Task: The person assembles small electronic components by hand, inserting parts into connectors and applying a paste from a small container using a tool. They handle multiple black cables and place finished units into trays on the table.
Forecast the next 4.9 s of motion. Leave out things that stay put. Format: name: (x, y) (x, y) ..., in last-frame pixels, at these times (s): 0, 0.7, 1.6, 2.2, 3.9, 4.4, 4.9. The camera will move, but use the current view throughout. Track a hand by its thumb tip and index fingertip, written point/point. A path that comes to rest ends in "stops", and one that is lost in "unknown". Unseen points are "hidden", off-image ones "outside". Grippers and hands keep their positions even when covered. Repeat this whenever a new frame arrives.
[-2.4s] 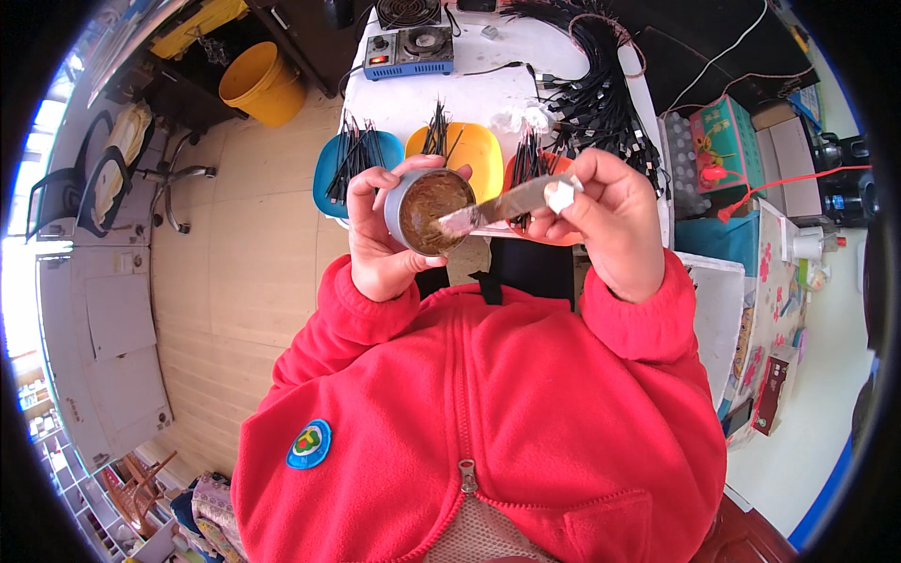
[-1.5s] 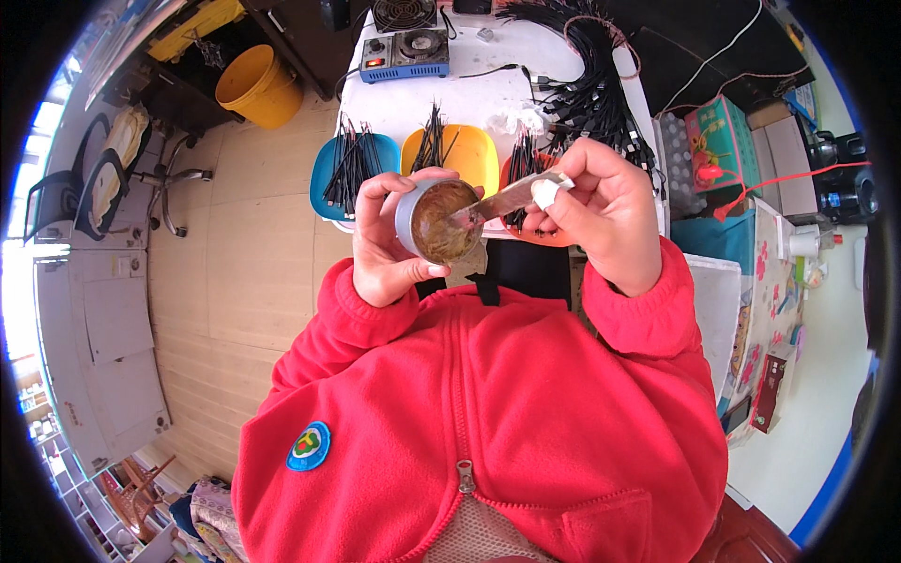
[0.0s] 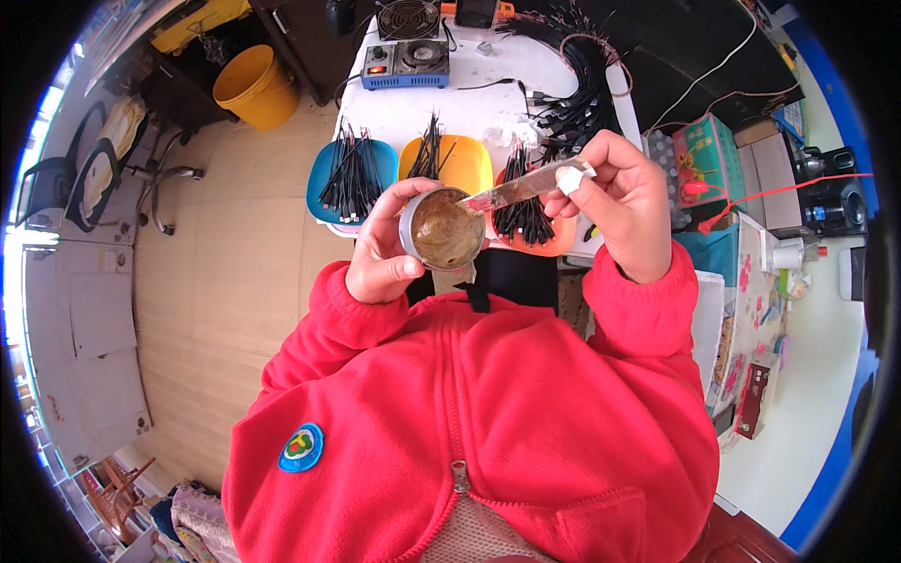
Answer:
round metal tin of brown paste: (442, 228) (431, 218) (429, 220) (416, 204) (444, 91) (488, 95) (477, 107)
flat metal blade: (524, 187) (490, 187) (502, 175) (483, 217) (599, 92) (546, 82) (523, 80)
left hand: (417, 263)/(427, 179) (409, 258)/(413, 173) (416, 262)/(408, 181) (378, 224)/(421, 174) (443, 129)/(439, 78) (477, 120)/(492, 82) (461, 130)/(478, 94)
right hand: (565, 179)/(576, 182) (544, 165)/(534, 153) (558, 160)/(551, 148) (550, 238)/(548, 232) (621, 125)/(613, 116) (556, 77)/(555, 77) (528, 75)/(529, 76)

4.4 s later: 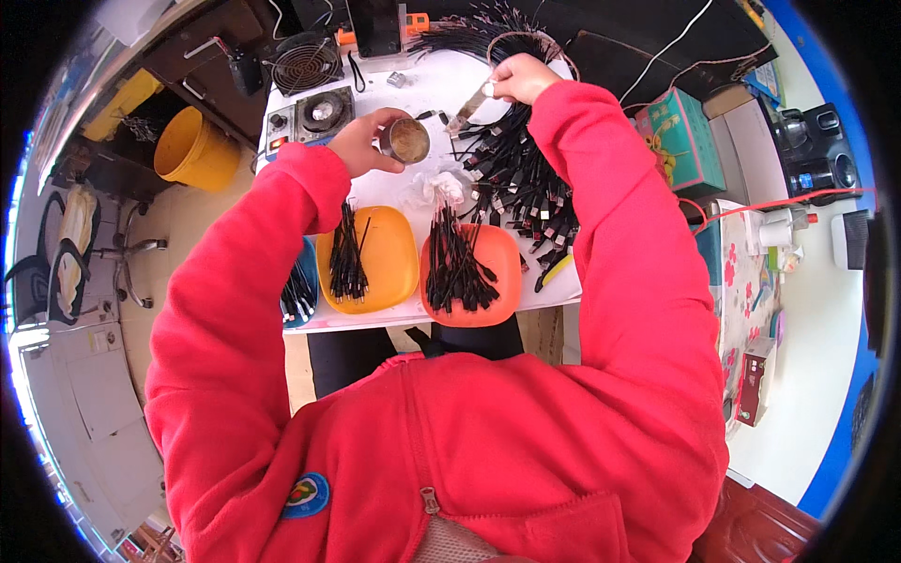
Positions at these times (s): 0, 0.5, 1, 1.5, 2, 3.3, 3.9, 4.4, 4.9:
flat metal blade: (470, 107) (446, 107) (411, 107) stops
crumpled white tissue: (439, 186) (439, 186) (439, 186) (454, 192) (446, 194) (380, 140) (518, 370) (524, 364) (511, 357)
left hand: (398, 171)/(409, 119) (386, 181)/(400, 133) (396, 190)/(413, 147) (425, 210)/(426, 207) (409, 186)/(425, 177) (367, 125)/(383, 108) (472, 346)/(489, 315) (473, 327)/(485, 325) (481, 336)/(487, 334)
right hand: (485, 92)/(485, 92) (455, 94)/(458, 94) (418, 91)/(421, 94) (426, 90)/(431, 96) (538, 136)/(530, 124) (576, 309)/(571, 300) (497, 367)/(509, 354) (518, 377)/(529, 341) (507, 356)/(512, 352)

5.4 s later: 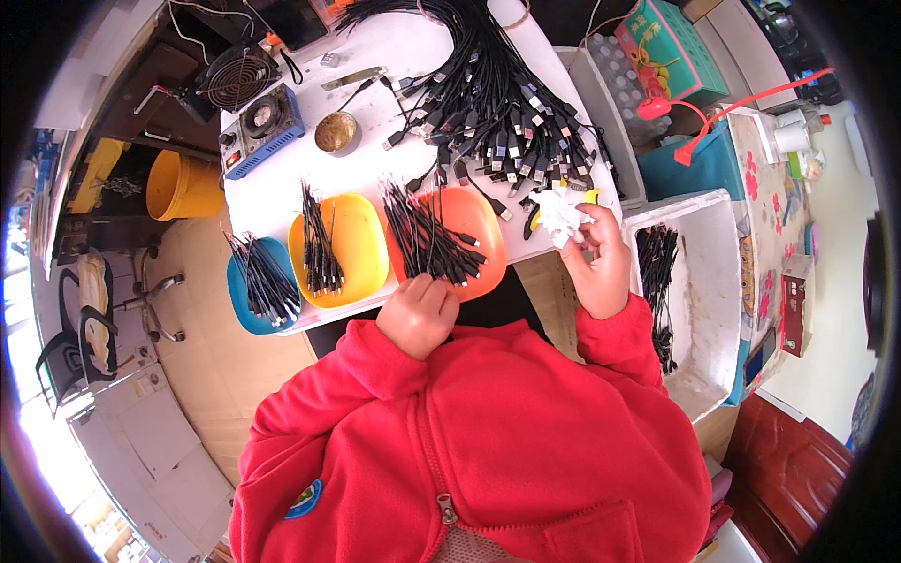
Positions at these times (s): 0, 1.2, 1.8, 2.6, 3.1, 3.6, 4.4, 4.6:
crumpled white tissue: (560, 215) (513, 204) (509, 201) (381, 17) stops
left hand: (443, 308)/(444, 302) (515, 224)/(516, 189) (495, 208)/(493, 189) (484, 239)/(485, 231) (475, 291)/(486, 296) (495, 309)/(534, 271) (382, 327)/(391, 303) (256, 280)/(249, 270)
right hand: (560, 237)/(575, 212) (525, 287)/(552, 217) (554, 238)/(601, 169) (522, 331)/(506, 216) (499, 365)/(497, 264) (518, 393)/(490, 279) (452, 320)/(448, 314) (398, 283)/(401, 284)

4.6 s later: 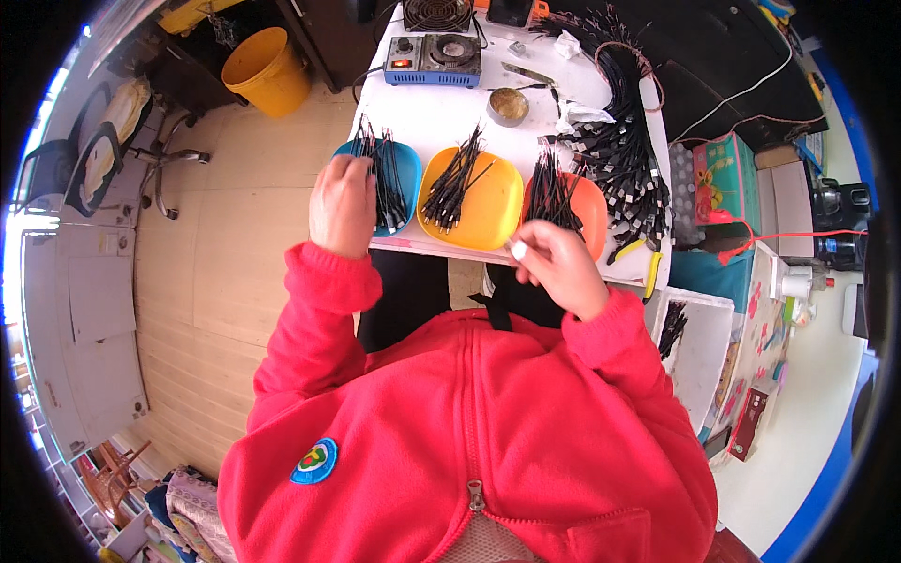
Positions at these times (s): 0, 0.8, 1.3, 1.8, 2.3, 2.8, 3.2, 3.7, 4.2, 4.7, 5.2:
crumpled white tissue: (584, 115) (584, 115) (584, 115) (584, 115) (584, 115) (584, 115) (584, 115) (584, 115) (584, 115) (571, 46) (552, 47)
short black cable: hidden (376, 177) (458, 296) (517, 273) (495, 309) (504, 291) (495, 313) (491, 320) (487, 247) (466, 197) (453, 207)
short black cable: hidden (491, 177) (474, 286) (523, 270) (503, 309) (510, 292) (503, 314) (498, 320) (493, 248) (470, 198) (457, 208)
left hand: (374, 174)/(374, 161) (366, 144)/(369, 137) (480, 229)/(494, 216) (513, 256)/(526, 268) (507, 270)/(521, 277) (506, 275)/(511, 270) (498, 280)/(515, 280) (505, 286)/(514, 291) (490, 238)/(500, 233) (467, 192)/(480, 190) (452, 181)/(467, 183)
right hand: (516, 245)/(513, 248) (504, 167)/(508, 160) (489, 252)/(489, 251) (543, 261)/(545, 243) (546, 264)/(544, 254) (525, 285)/(533, 280) (540, 275)/(536, 267) (537, 277)/(530, 265) (539, 185)/(525, 162) (586, 52)/(585, 47) (645, 148)/(651, 151)

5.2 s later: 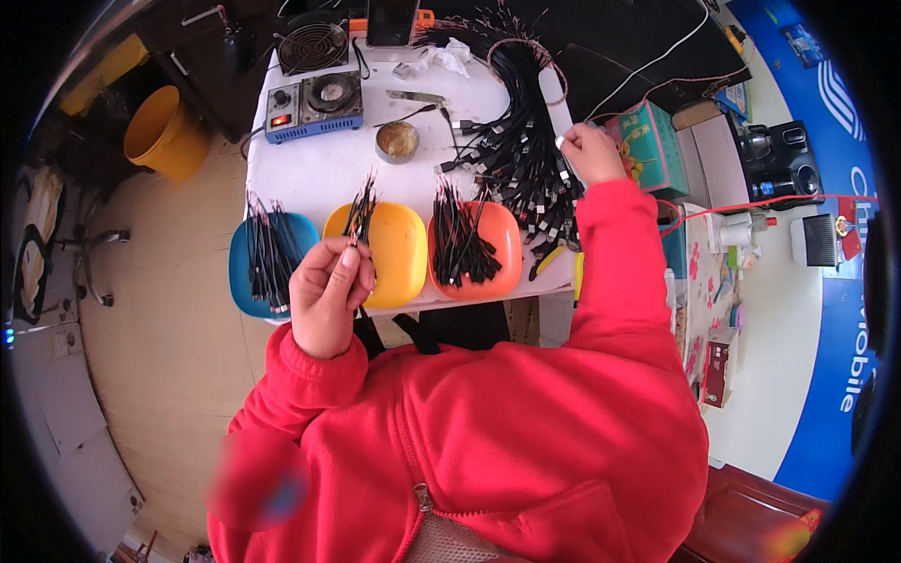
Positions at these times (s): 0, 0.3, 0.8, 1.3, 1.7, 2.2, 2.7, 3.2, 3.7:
short black cable: (355, 279) (378, 309) (392, 312) (441, 325) (455, 336) (453, 353) (453, 333) (406, 304) (439, 307)
short black cable: (359, 279) (382, 309) (397, 315) (446, 325) (460, 335) (458, 353) (457, 333) (410, 304) (446, 315)
short black cable: hidden (474, 224) (515, 218) (458, 313) (466, 332) (464, 349) (460, 333) (413, 305) (453, 318)
left hand: (348, 251)/(363, 250) (370, 273)/(385, 274) (394, 282)/(405, 266) (448, 310)/(456, 294) (453, 328)/(457, 313) (455, 330)/(471, 337) (460, 316)/(472, 314) (411, 277)/(424, 279) (441, 265)/(464, 265)
right hand: (552, 147)/(559, 148) (478, 214)/(484, 215) (505, 214)/(511, 210) (456, 326)/(458, 317) (482, 322)/(488, 318) (486, 325)/(480, 315) (472, 292)/(457, 282) (539, 125)/(548, 129) (540, 288)/(553, 283)

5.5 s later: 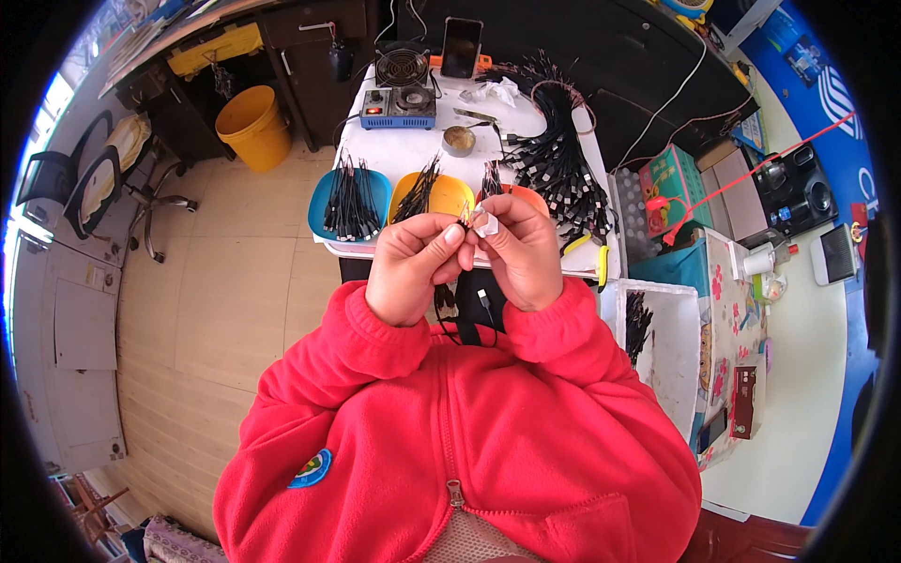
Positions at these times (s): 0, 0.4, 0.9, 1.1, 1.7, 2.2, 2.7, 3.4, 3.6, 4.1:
short black cable: (446, 274) (449, 280) (462, 264) (463, 260) (447, 280) (441, 305) (433, 311) (477, 268) (475, 283) (479, 290)
short black cable: (452, 277) (455, 280) (465, 264) (467, 260) (450, 279) (445, 305) (437, 310) (478, 268) (476, 283) (480, 290)
short black cable: (455, 277) (459, 280) (468, 264) (469, 260) (454, 279) (448, 305) (440, 310) (479, 268) (477, 283) (481, 290)
long black USB cable: (472, 324) (474, 318) (475, 304) (476, 296) (465, 308) (475, 326) (482, 321) (482, 284) (479, 296) (481, 305)
left hand: (455, 229)/(470, 236) (466, 243)/(480, 252) (474, 238)/(486, 246) (476, 235)/(488, 245) (464, 250)/(474, 258) (469, 269)/(479, 277) (460, 279)/(469, 287) (461, 290)/(471, 279) (461, 291)/(467, 285) (471, 294)/(474, 290)
right hand: (484, 219)/(478, 214) (493, 231)/(483, 225) (491, 223)/(482, 215) (490, 221)/(480, 210) (474, 238)/(465, 221) (478, 256)/(485, 260) (528, 246)/(520, 255) (490, 281)/(491, 275) (494, 281)/(495, 271) (496, 299)/(497, 287)

